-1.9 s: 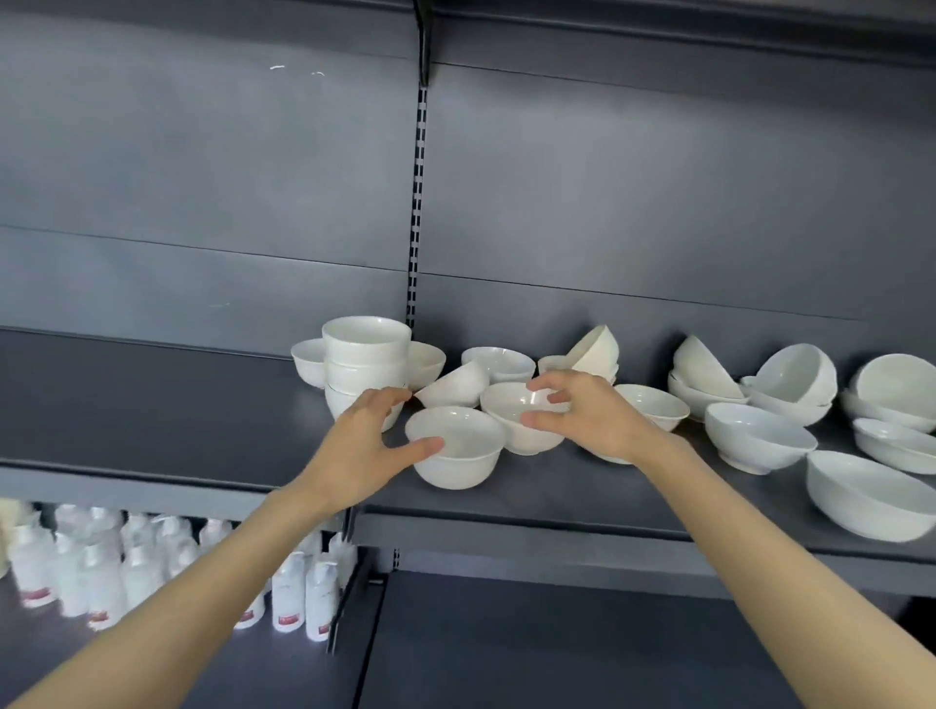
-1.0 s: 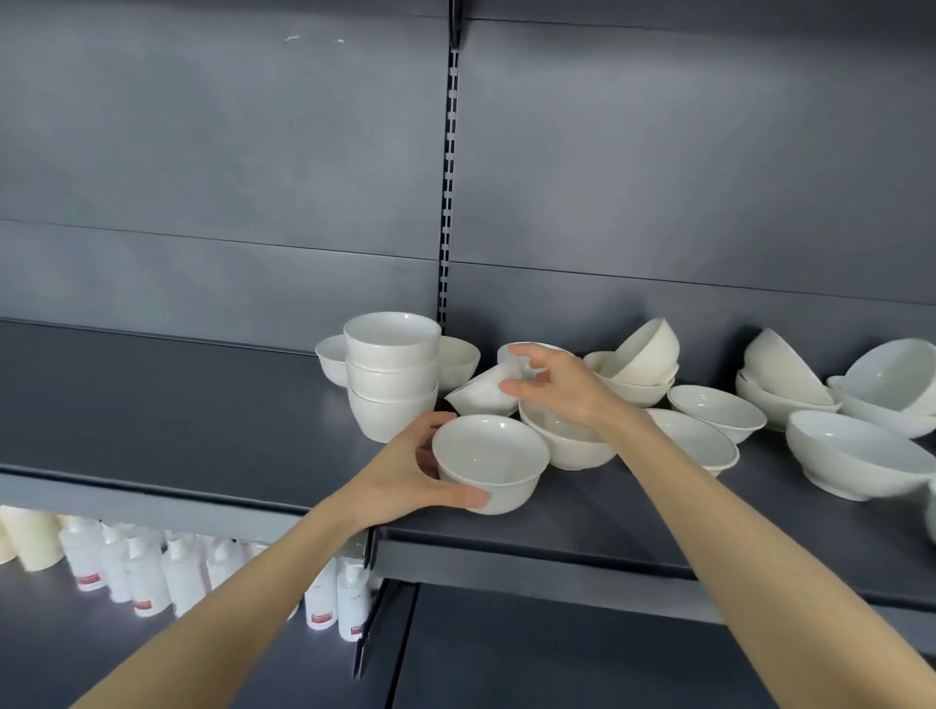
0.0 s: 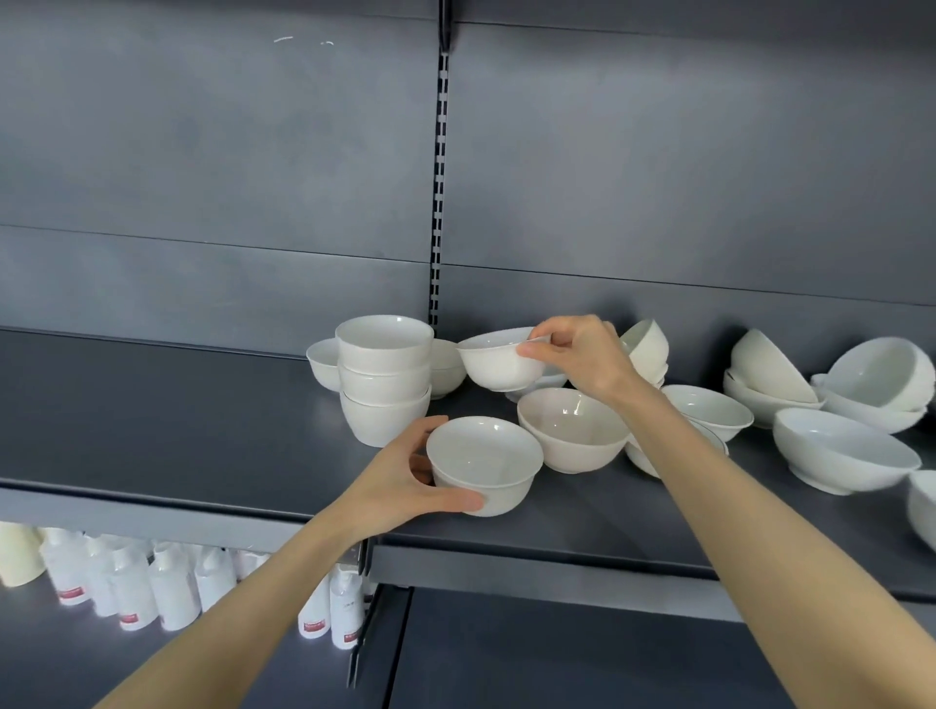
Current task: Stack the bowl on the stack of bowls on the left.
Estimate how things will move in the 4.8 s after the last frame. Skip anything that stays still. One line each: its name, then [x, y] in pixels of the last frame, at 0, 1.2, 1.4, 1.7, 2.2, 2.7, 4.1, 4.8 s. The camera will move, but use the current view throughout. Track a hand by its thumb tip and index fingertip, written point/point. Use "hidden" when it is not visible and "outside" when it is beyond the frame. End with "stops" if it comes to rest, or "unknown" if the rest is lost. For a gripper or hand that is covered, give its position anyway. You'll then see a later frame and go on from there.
white flared bowl: [484, 465] [477, 483] [471, 484] [464, 485] [453, 486] [453, 491] outside outside
white flared bowl: [503, 360] [478, 439] [472, 440] [468, 437] [457, 439] [454, 443] outside outside
left hand: [482, 503]/[462, 422] [473, 505]/[461, 435] [464, 504]/[457, 433] [455, 503]/[456, 431] [441, 502]/[447, 444] [446, 520]/[442, 451] outside outside
right hand: [511, 344]/[522, 348] [501, 454]/[507, 450] [496, 454]/[500, 451] [489, 460]/[525, 404] [468, 460]/[513, 418] [472, 466]/[508, 421] outside outside

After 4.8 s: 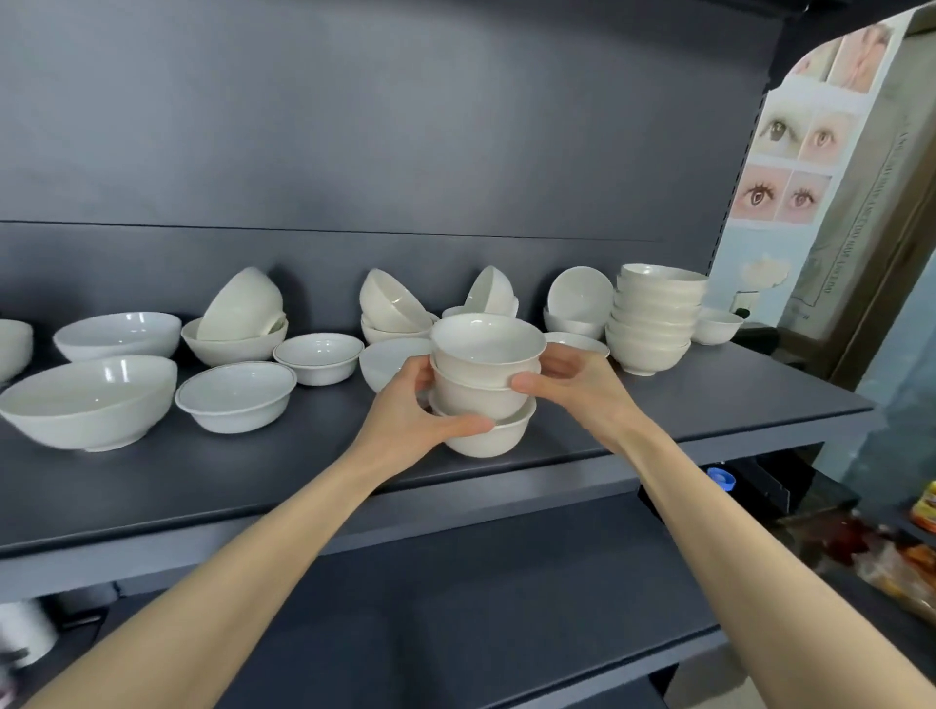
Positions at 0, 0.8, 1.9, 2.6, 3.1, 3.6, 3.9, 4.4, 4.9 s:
white flared bowl: [481, 396] [515, 401] [525, 362] [526, 362] [528, 364] [670, 364] [787, 363] [819, 330] [781, 289]
white flared bowl: [487, 349] [514, 363] [520, 333] [521, 332] [525, 333] [666, 329] [786, 329] [815, 306] [778, 269]
white flared bowl: [484, 431] [508, 429] [515, 387] [514, 388] [516, 389] [648, 393] [761, 390] [795, 354] [760, 312]
left hand: [490, 418]/[455, 359] [518, 428]/[484, 375] [524, 386]/[489, 350] [524, 384]/[487, 353] [525, 394]/[492, 357] [667, 394]/[633, 346] [777, 393]/[756, 350] [817, 355]/[790, 320] [776, 311]/[748, 287]
right hand: [512, 380]/[509, 351] [539, 391]/[530, 364] [547, 355]/[544, 346] [548, 355]/[539, 346] [550, 362]/[543, 345] [700, 364]/[686, 347] [820, 363]/[804, 347] [844, 332]/[830, 319] [802, 291]/[794, 283]

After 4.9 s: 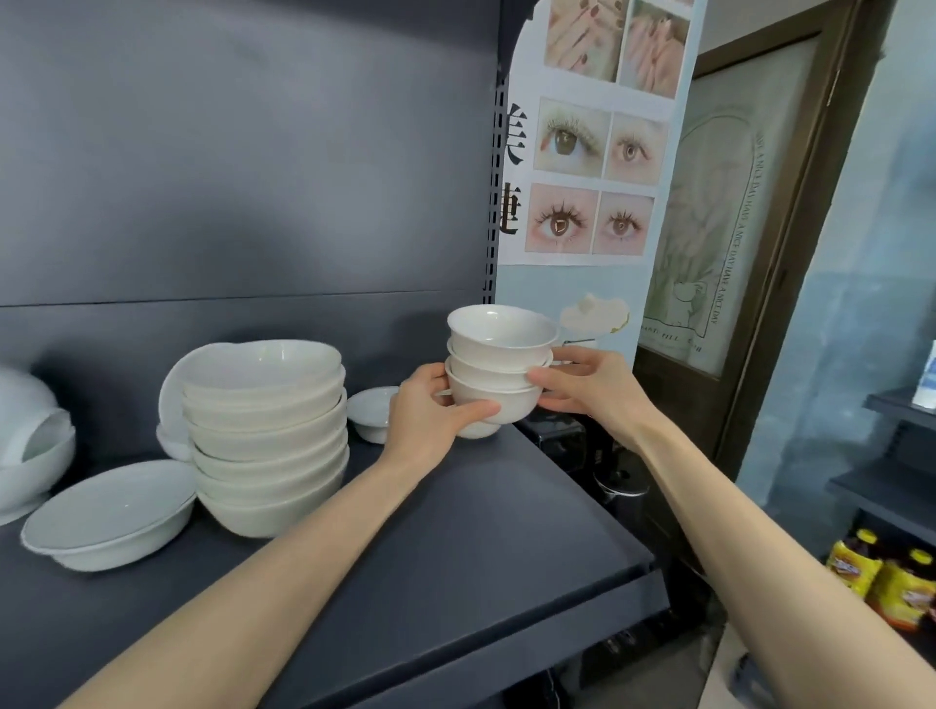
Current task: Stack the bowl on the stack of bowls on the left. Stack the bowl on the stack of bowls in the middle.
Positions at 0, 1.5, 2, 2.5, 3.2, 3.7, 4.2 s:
white flared bowl: [497, 371] [473, 378] [461, 376] stops
white flared bowl: [502, 336] [471, 351] [457, 349] stops
white flared bowl: [494, 402] [477, 396] [465, 394] [467, 395] [456, 396] stops
left hand: [498, 407]/[462, 366] [476, 394]/[439, 382] [463, 390]/[425, 376] [462, 392]/[425, 397] [425, 376]/[395, 333] [41, 442]/[31, 321] outside
right hand: [529, 373]/[532, 355] [498, 372]/[494, 359] [486, 370]/[481, 359] [487, 368]/[481, 360] [494, 368]/[491, 325] [280, 398]/[283, 314] outside

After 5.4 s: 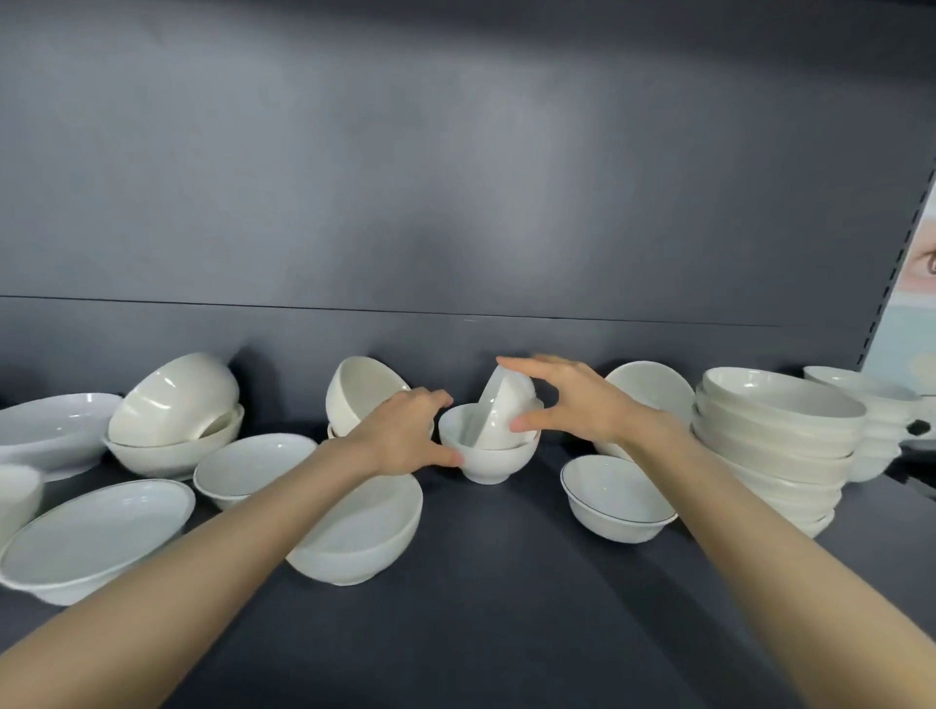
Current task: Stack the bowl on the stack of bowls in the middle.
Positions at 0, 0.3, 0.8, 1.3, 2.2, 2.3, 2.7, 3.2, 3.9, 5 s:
white footed bowl: [502, 408] [500, 410] [491, 415] [488, 417] [501, 420] [500, 414] [455, 372] [343, 441] [347, 464] [331, 469]
white footed bowl: [488, 455] [489, 456] [489, 460] [486, 459] [498, 465] [497, 461] [451, 426] [340, 507] [346, 518] [328, 524]
left hand: [465, 453]/[449, 396] [469, 456]/[447, 420] [472, 454]/[449, 425] [471, 456]/[445, 417] [485, 472]/[457, 423] [487, 472]/[459, 420] [428, 433]/[412, 353] [299, 522]/[277, 440] [306, 541]/[288, 463] [271, 562]/[256, 537]
right hand: [508, 423]/[496, 357] [497, 419]/[487, 377] [508, 443]/[536, 421] [506, 450]/[537, 429] [519, 461]/[525, 431] [522, 458]/[526, 425] [483, 422]/[485, 371] [371, 499]/[395, 442] [374, 521]/[393, 465] [363, 543]/[406, 476]

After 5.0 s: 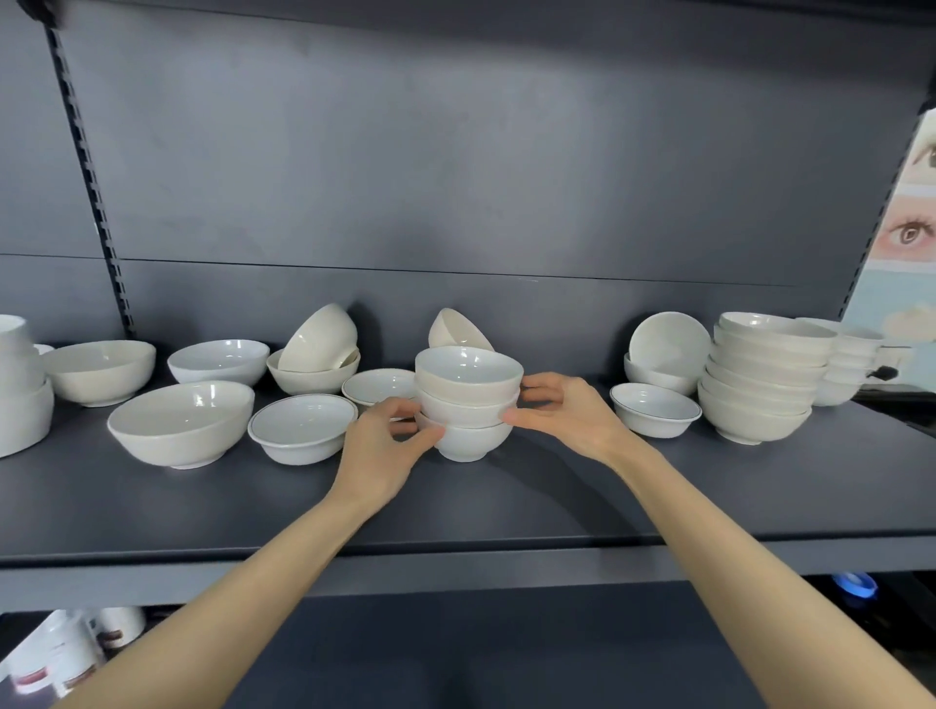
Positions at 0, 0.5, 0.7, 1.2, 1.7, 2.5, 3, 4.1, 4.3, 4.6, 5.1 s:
shallow dark-rimmed white bowl: [655, 409] [655, 409] [655, 409] [653, 407] [643, 391] [340, 409] [301, 403] stops
left hand: [440, 427]/[426, 414] [583, 468]/[567, 437] [611, 455]/[586, 413] [641, 433]/[614, 406] [640, 416]/[606, 395] [321, 450]/[279, 413] [280, 434]/[258, 401] [278, 449]/[257, 406] [276, 448]/[253, 398] [275, 446]/[266, 404] [286, 500]/[296, 464]
right hand: [500, 415]/[513, 382] [667, 424]/[674, 406] [683, 438]/[689, 408] [671, 427]/[673, 417] [671, 402]/[673, 378] [379, 439]/[393, 392] [316, 430]/[331, 392] [313, 428]/[321, 393] [316, 429]/[324, 395] [316, 428]/[324, 395] [373, 481]/[398, 447]

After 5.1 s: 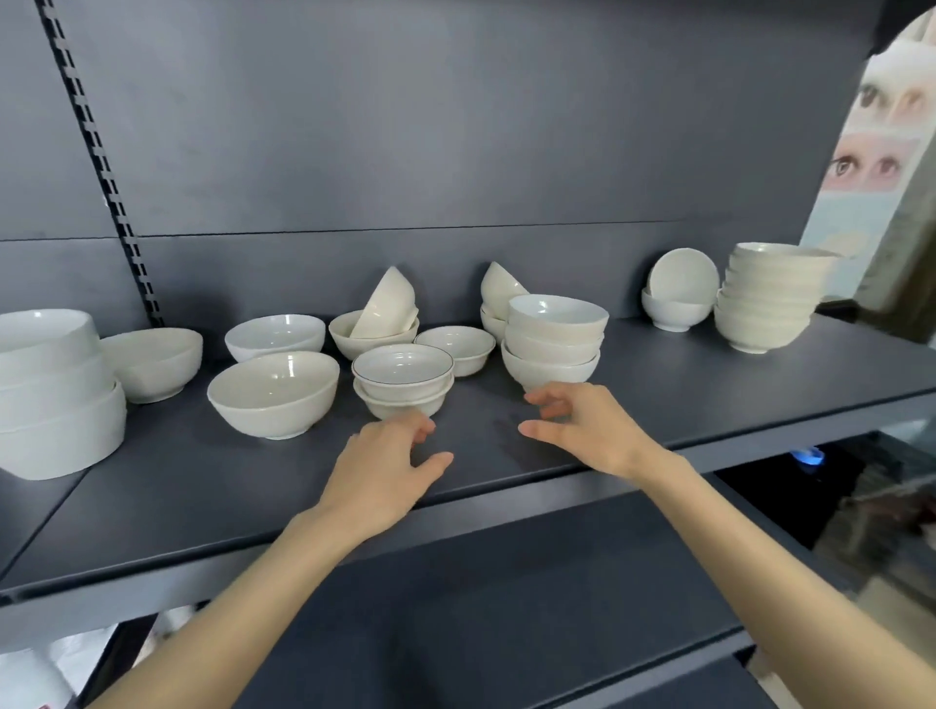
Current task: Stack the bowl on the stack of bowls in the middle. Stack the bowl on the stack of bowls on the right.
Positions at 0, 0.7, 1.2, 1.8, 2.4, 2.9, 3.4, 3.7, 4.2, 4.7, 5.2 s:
tall stack of cream bowls: [769, 297] [769, 297] [769, 297] [755, 297] [751, 304] [670, 305] [630, 298] [636, 297] stops
left hand: [451, 449]/[436, 419] [828, 319]/[810, 261] [848, 292]/[836, 231] [805, 269]/[764, 244] [799, 275]/[753, 250] [715, 274]/[663, 253] [665, 268]/[614, 253] [662, 270]/[619, 262] [747, 308]/[735, 302] [760, 326]/[717, 304] [756, 316]/[718, 310]
right hand: [519, 421]/[521, 390] [896, 331]/[890, 277] [906, 302]/[902, 249] [802, 325]/[799, 282] [797, 338]/[793, 303] [708, 339]/[703, 306] [662, 327]/[645, 296] [672, 329]/[652, 299] [788, 321]/[776, 307] [792, 312]/[778, 297] [767, 308]/[757, 306]

